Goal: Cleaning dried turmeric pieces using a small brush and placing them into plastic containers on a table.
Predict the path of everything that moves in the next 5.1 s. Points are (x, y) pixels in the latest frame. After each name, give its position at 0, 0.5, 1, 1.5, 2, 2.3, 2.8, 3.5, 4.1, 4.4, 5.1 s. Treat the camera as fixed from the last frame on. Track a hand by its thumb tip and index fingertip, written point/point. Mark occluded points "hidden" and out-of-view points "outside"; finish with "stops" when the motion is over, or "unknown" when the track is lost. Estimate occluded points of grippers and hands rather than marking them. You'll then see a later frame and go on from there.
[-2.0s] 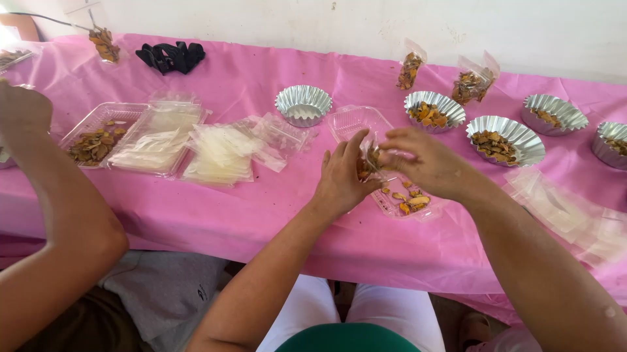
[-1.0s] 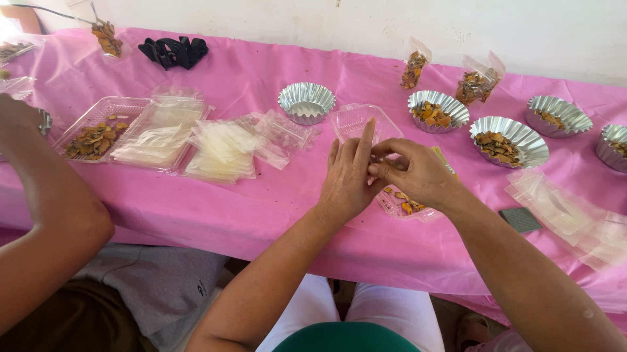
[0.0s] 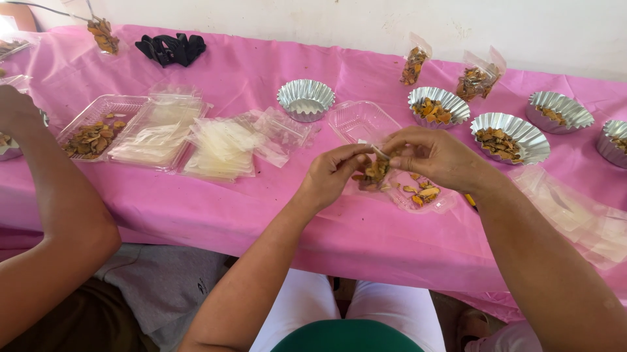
small clear zip bag of turmeric: (374, 169) (373, 170) (370, 169) (376, 176) (375, 165) (375, 166) (377, 186) (367, 164) (387, 164) (386, 170) (385, 170)
left hand: (365, 156)/(374, 147) (362, 153)/(371, 146) (362, 150)/(371, 144) (366, 155)/(373, 148) (364, 148)/(369, 142) (360, 146)/(366, 138) (366, 161)/(372, 154) (357, 142)/(362, 134) (375, 141)/(380, 134) (379, 146)/(386, 140) (377, 148)/(385, 143)
right hand: (391, 159)/(379, 150) (392, 171)/(373, 153) (391, 170)/(371, 151) (391, 175)/(369, 158) (399, 162)/(387, 160) (400, 162)/(390, 151) (412, 180)/(390, 173) (400, 166)/(392, 166) (416, 171)/(408, 170) (419, 180)/(405, 179) (418, 185)/(400, 188)

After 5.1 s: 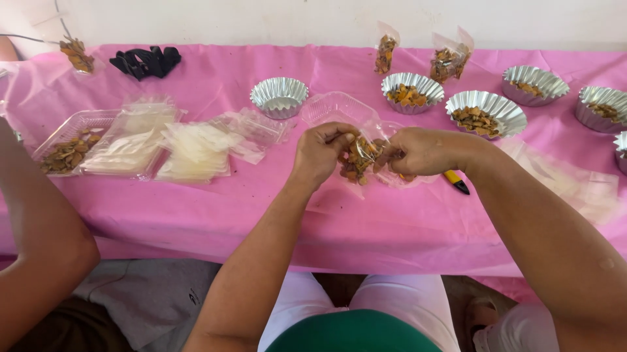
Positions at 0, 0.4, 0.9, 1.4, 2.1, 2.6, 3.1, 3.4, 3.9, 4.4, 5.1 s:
small clear zip bag of turmeric: (361, 157) (353, 151) (349, 148) (355, 164) (362, 154) (363, 148) (356, 152) (338, 132) (311, 138) (305, 139) (306, 140)
clear plastic clamshell container: (372, 140) (372, 140) (372, 140) (372, 140) (372, 140) (372, 140) (372, 140) (372, 140) (374, 146) (378, 156) (368, 157)
bunch of dried turmeric slices: (400, 179) (400, 179) (400, 179) (400, 179) (400, 179) (400, 179) (400, 179) (400, 179) (400, 179) (400, 179) (376, 189)
left hand: (351, 137)/(357, 131) (351, 134)/(357, 128) (347, 134)/(352, 127) (350, 142)/(355, 136) (389, 192)/(345, 125) (378, 173)/(344, 118) (378, 171)/(345, 121) (360, 151)/(323, 104) (333, 152)/(291, 112) (325, 151)/(282, 114) (325, 153)/(285, 113)
right hand: (393, 168)/(377, 174) (386, 169)/(376, 176) (378, 168)/(372, 177) (394, 177)/(381, 182) (371, 164)/(371, 177) (384, 158)/(378, 161) (364, 148)/(354, 145) (364, 131)/(353, 116) (376, 199)/(367, 197) (377, 176)/(370, 178) (391, 203)/(372, 187)

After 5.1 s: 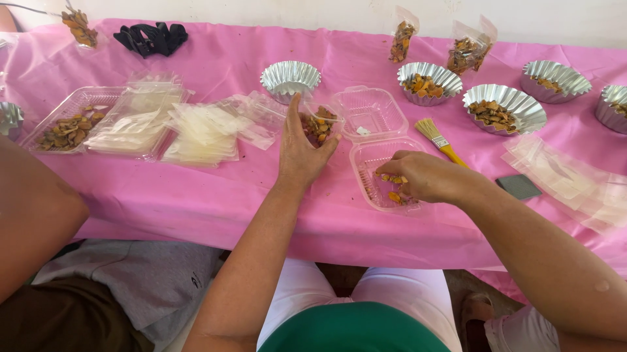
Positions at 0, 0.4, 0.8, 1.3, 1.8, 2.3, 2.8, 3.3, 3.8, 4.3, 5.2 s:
bunch of dried turmeric slices: (394, 179) (395, 167) (341, 81) hidden hidden hidden hidden hidden hidden hidden hidden
pinch of small turmeric pieces: (397, 198) (397, 198) (397, 198) (397, 198) (397, 198) (397, 198) (381, 191) (355, 79) hidden hidden hidden
right hand: (402, 193)/(383, 177) (396, 174)/(389, 165) (339, 72)/(345, 54) (336, 99)/(336, 90) (318, 105)/(317, 117) (400, 190)/(379, 166) (387, 198)/(379, 195) (353, 91)/(350, 79) (378, 141)/(372, 138) (362, 193)/(362, 190) (373, 193)/(373, 190)

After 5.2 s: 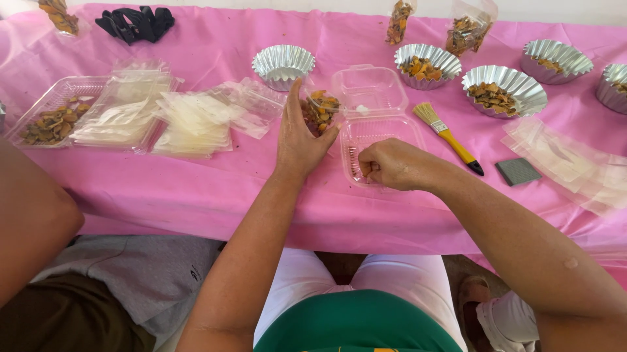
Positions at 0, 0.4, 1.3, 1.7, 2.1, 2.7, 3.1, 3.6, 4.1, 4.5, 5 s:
small clear zip bag of turmeric: (319, 110) (321, 111) (319, 110) (319, 110) (320, 110) (317, 110) (319, 115) (320, 115) (319, 115) (318, 118) (353, 78)
left hand: (339, 126)/(298, 77) (339, 127)/(298, 77) (339, 128)/(297, 78) (339, 128)/(297, 77) (340, 128)/(299, 78) (341, 132)/(299, 80) (340, 131)/(302, 82) (339, 130)/(300, 80) (340, 131)/(300, 79) (339, 132)/(302, 81) (332, 124)/(329, 108)
right hand: (371, 179)/(371, 176) (386, 176)/(382, 173) (371, 171)/(369, 169) (371, 177)/(369, 174) (342, 81)/(340, 69) (327, 108)/(325, 89) (316, 119)/(307, 109) (333, 124)/(318, 102) (334, 116)/(323, 104) (334, 121)/(328, 122) (381, 68)/(373, 59)

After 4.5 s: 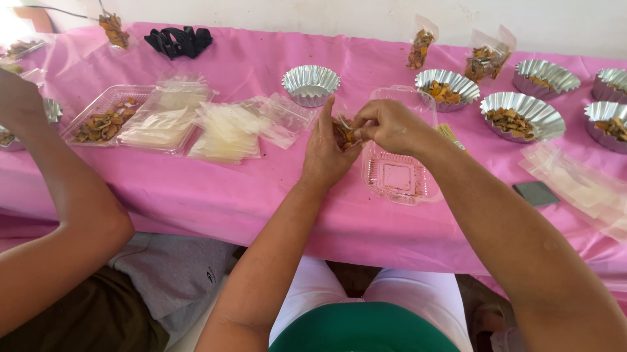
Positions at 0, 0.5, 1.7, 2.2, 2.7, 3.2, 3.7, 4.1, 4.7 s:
small clear zip bag of turmeric: (344, 132) (381, 96) (386, 122) (407, 122) (406, 154) (404, 144) (403, 137) (400, 131) (404, 134)
left hand: (363, 146)/(332, 98) (357, 137)/(355, 123) (376, 154)/(370, 134) (362, 147)/(369, 130) (392, 130)/(395, 122) (394, 121)/(398, 114) (397, 123)/(400, 118) (392, 117)/(396, 113) (399, 116)/(398, 114)
right hand: (359, 135)/(353, 136) (409, 89)/(402, 80) (422, 116)/(430, 127) (443, 106)/(446, 118) (428, 137)/(439, 149) (430, 129)/(416, 121) (429, 134)/(422, 131) (424, 133)/(422, 130) (414, 133)/(429, 132)

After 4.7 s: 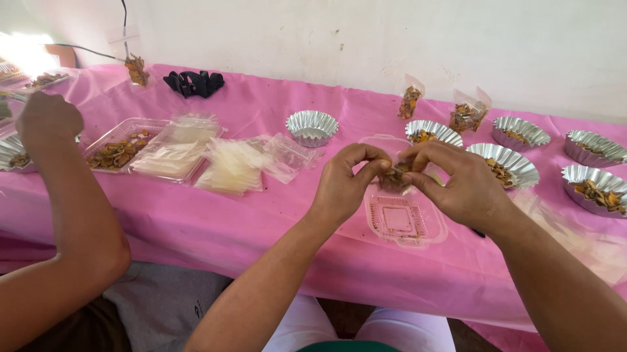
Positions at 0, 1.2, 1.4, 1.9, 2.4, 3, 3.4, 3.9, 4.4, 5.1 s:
small clear zip bag of turmeric: (395, 178) (392, 202) (385, 199) (385, 203) (385, 205) (395, 196) (403, 204) (388, 202) (396, 202) (403, 211)
left hand: (390, 162)/(390, 160) (389, 182)/(395, 177) (381, 172)/(387, 167) (387, 178)/(393, 175) (388, 178)/(393, 175) (393, 169)/(393, 165) (401, 183)/(398, 173) (387, 179)/(387, 174) (393, 175)/(393, 172) (400, 188)/(399, 180)
right hand: (403, 178)/(417, 177) (408, 199)/(384, 185) (409, 193)/(399, 177) (411, 202)/(389, 192) (411, 205)/(392, 193) (407, 192)/(419, 189) (413, 194)/(411, 185) (418, 204)/(415, 198) (410, 196)/(412, 190) (412, 202)/(417, 193)

